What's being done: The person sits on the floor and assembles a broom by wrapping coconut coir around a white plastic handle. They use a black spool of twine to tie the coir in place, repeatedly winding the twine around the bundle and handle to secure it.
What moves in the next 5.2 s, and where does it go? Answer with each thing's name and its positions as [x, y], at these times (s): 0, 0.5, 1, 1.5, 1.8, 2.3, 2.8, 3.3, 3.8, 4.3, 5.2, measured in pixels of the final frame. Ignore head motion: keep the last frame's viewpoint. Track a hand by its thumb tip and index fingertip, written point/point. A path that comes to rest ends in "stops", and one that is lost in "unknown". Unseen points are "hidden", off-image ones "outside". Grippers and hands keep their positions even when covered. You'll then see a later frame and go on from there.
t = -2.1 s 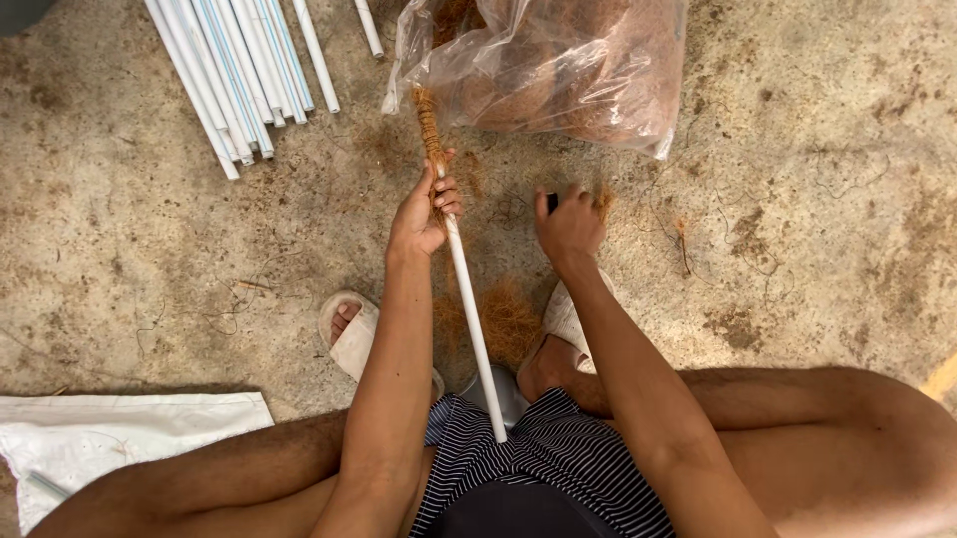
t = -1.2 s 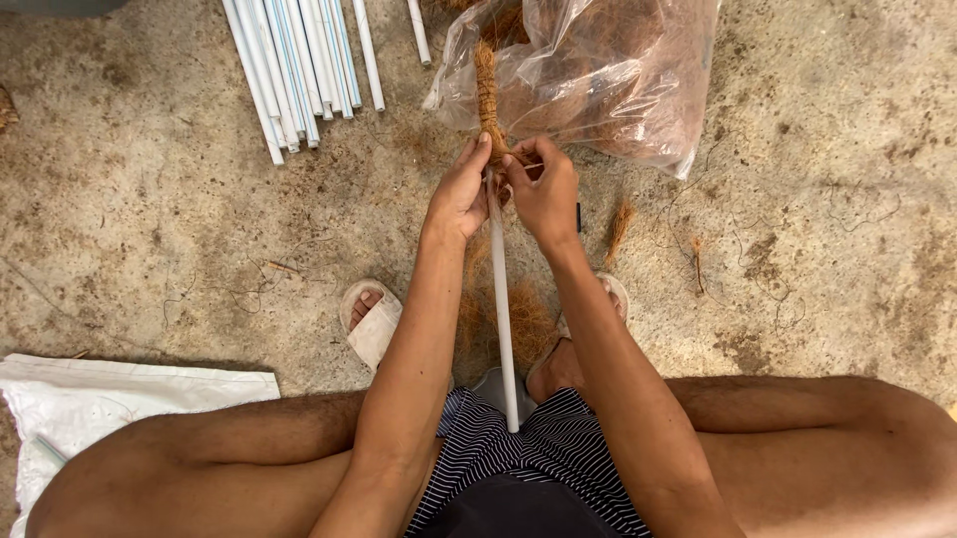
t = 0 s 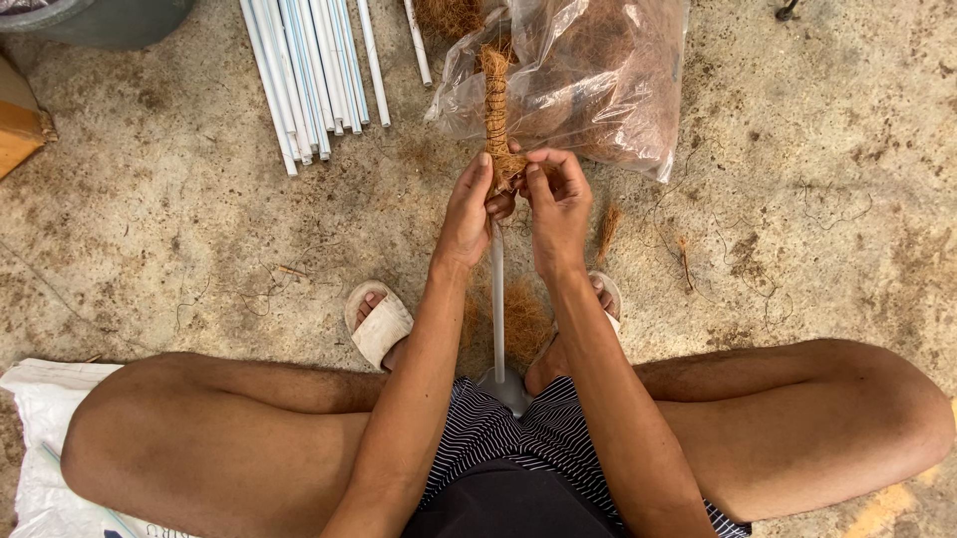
left hand: [485, 157]/[514, 152] [489, 165]/[510, 161] [485, 172]/[512, 165] [486, 168]/[511, 161] [474, 167]/[506, 169] [485, 169]/[516, 160] [471, 171]/[513, 167] [478, 168]/[512, 169] [475, 167]/[518, 162] [482, 172]/[522, 160] [445, 163]/[462, 157]
right hand: [541, 164]/[538, 156] [498, 186]/[498, 186] [507, 176]/[507, 179] [502, 176]/[501, 182] [494, 193]/[491, 191] [509, 175]/[504, 175] [504, 177]/[520, 175] [498, 191]/[496, 187] [512, 175]/[520, 172] [511, 187]/[517, 136] [509, 198]/[501, 184]

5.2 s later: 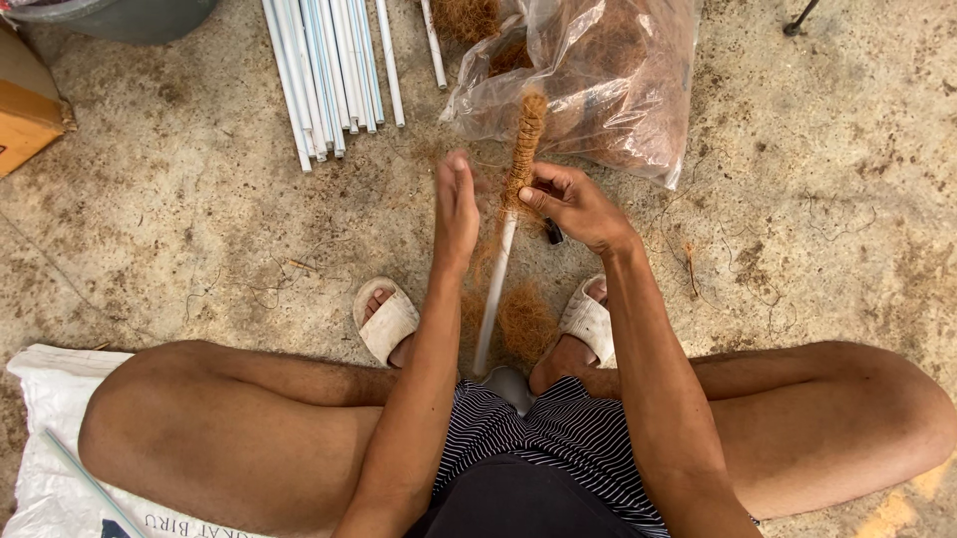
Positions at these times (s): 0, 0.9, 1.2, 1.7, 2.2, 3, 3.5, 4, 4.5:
white plastic handle wrapped with coir: [508, 230] [502, 234] [494, 238] [492, 242] [487, 235] [478, 231] [484, 227] stops
left hand: [459, 161]/[475, 156] [456, 145]/[451, 109] [527, 120]/[529, 112] [389, 87]/[373, 71] [485, 202]/[475, 178] [478, 188]/[501, 177] [477, 191]/[487, 173] [478, 187]/[501, 182] [473, 185]/[500, 195]
right hand: [522, 197]/[513, 183] [513, 203]/[514, 208] [517, 223]/[494, 191] [498, 211]/[503, 221] [498, 212]/[488, 206] [561, 158]/[545, 174] [497, 208]/[499, 204] [494, 199]/[492, 200] [503, 189]/[500, 192]

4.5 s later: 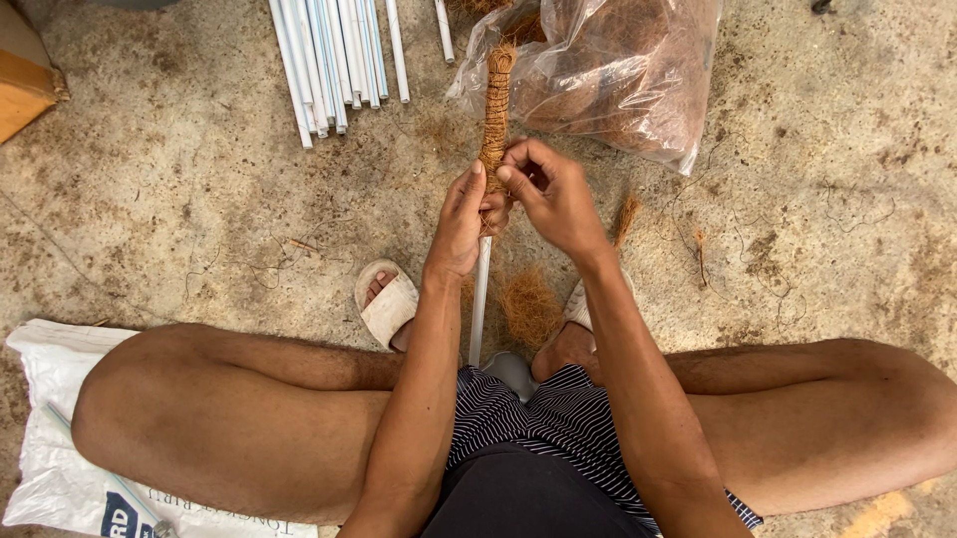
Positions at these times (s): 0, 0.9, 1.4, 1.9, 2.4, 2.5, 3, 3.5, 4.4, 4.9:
left hand: [478, 167]/[506, 178] [496, 170]/[516, 164] [493, 171]/[517, 160] [484, 166]/[514, 177] [488, 170]/[508, 163] [490, 168]/[510, 163] [490, 168]/[510, 163] [493, 176]/[508, 149] [498, 169]/[516, 165] [507, 171]/[528, 165]
right hand: [509, 172]/[506, 175] [509, 182]/[511, 179] [510, 178]/[512, 176] [505, 167]/[518, 164] [508, 186]/[513, 178] [509, 186]/[513, 182] [514, 174]/[512, 167] [519, 174]/[532, 164] [517, 187]/[518, 191] [524, 165]/[525, 170]

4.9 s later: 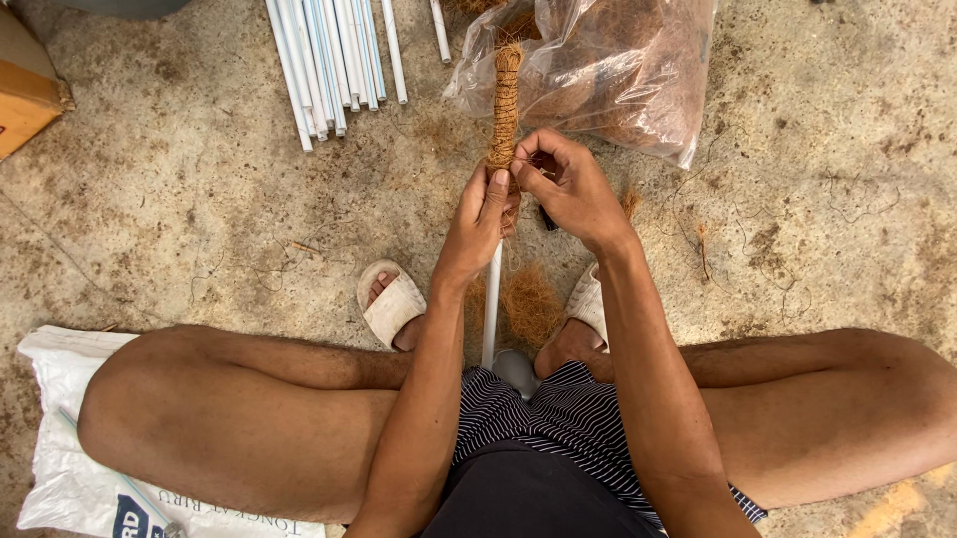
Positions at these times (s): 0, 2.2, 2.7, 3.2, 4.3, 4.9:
white plastic handle wrapped with coir: [499, 209] [485, 216] [475, 220] [495, 218] [485, 194] [484, 201]
left hand: [501, 172]/[522, 166] [487, 177]/[499, 185] [482, 174]/[492, 185] [504, 175]/[485, 154] [461, 167]/[480, 143] [489, 175]/[487, 154]
right hand: [518, 166]/[519, 171] [836, 173]/[867, 139] unknown

